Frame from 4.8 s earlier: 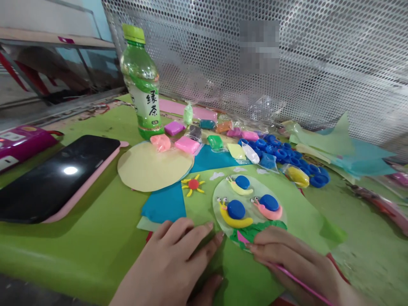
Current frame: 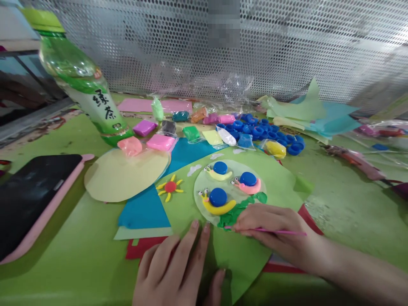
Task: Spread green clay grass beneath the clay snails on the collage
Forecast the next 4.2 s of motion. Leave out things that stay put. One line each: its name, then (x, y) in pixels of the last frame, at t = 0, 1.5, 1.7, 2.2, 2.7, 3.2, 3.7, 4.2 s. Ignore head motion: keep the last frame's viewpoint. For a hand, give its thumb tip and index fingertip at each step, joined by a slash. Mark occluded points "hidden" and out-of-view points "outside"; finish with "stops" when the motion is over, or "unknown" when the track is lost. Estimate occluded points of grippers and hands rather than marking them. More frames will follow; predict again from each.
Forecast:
pink plastic clay sculpting tool: (266, 231) (258, 278) (257, 275) (272, 276) (254, 277) (254, 275) (274, 286) (265, 286)
left hand: (210, 263)/(209, 231) (216, 271)/(203, 226) (216, 272)/(202, 225) (217, 276)/(204, 226) (217, 273)/(202, 224) (219, 278)/(204, 225) (221, 280)/(202, 224) (221, 282)/(204, 226)
right hand: (246, 234)/(234, 236) (246, 263)/(227, 249) (242, 266)/(228, 254) (262, 268)/(241, 256) (240, 264)/(224, 252) (245, 265)/(230, 258) (257, 268)/(236, 253) (247, 271)/(228, 255)

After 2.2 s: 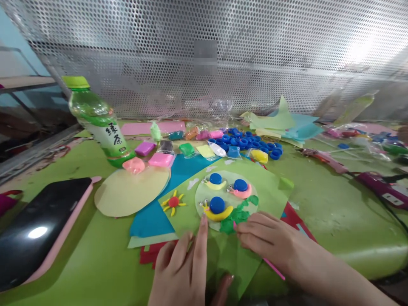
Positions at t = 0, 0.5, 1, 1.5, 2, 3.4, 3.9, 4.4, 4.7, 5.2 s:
pink plastic clay sculpting tool: (260, 253) (248, 258) (248, 257) (261, 258) (257, 264) (224, 231) (224, 228) (256, 267) (251, 270) (244, 267)
right hand: (251, 245)/(238, 246) (235, 248)/(224, 245) (238, 246)/(229, 250) (247, 246)/(232, 242) (242, 255)/(227, 247) (239, 255)/(225, 245) (240, 252)/(227, 244) (241, 255)/(226, 248) (240, 259)/(221, 247) (235, 255)/(220, 246)

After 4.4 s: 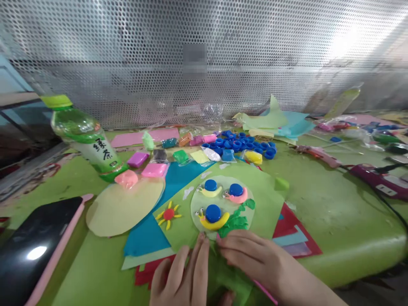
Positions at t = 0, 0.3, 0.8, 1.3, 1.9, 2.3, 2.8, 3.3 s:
pink plastic clay sculpting tool: (254, 280) (250, 284) (242, 281) (241, 280) (245, 283) (274, 285) (277, 280) (291, 262)
right hand: (238, 269)/(224, 261) (237, 273)/(219, 260) (231, 270)/(218, 259) (230, 269)/(218, 257) (235, 272)/(220, 255) (256, 271)/(236, 252) (271, 264)/(245, 249) (277, 250)/(256, 239)

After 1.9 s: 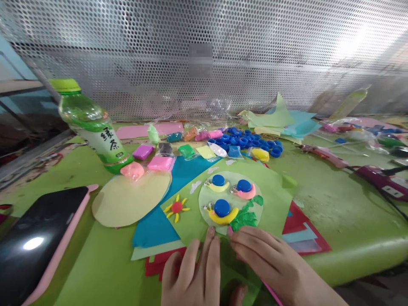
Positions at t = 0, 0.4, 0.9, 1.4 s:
pink plastic clay sculpting tool: (260, 275) (289, 278) (292, 273) (306, 256)
right hand: (251, 264)/(231, 247) (271, 265)/(248, 246) (286, 258)/(257, 243) (292, 244)/(270, 233)

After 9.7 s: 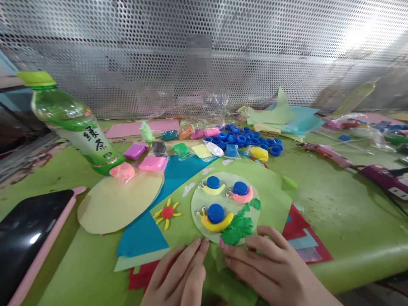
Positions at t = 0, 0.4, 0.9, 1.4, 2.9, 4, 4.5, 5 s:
pink plastic clay sculpting tool: (222, 244) (223, 245) (226, 250) (301, 289) (243, 219) hidden (235, 239) (258, 212)
left hand: (196, 285)/(205, 265) (204, 285)/(205, 262) (213, 288)/(207, 263) (211, 292)/(207, 249) (213, 255)/(197, 211) (227, 261)/(199, 213) (228, 260)/(199, 213) (227, 264)/(198, 212)
right hand: (247, 266)/(229, 261) (249, 273)/(227, 265) (247, 275)/(228, 264) (276, 274)/(249, 260) (229, 224)/(229, 233) unknown

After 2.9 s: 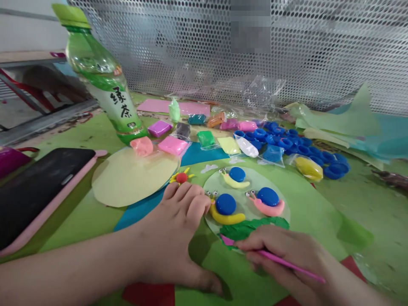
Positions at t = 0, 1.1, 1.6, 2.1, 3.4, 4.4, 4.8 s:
pink plastic clay sculpting tool: (271, 257) hidden (252, 280) (310, 267) (233, 249) (315, 274) (318, 268)
left hand: (214, 281)/(207, 216) (232, 303)/(209, 219) (236, 305)/(209, 218) outside/(208, 217) (226, 303)/(208, 213) (221, 289)/(206, 213) (221, 275)/(204, 214)

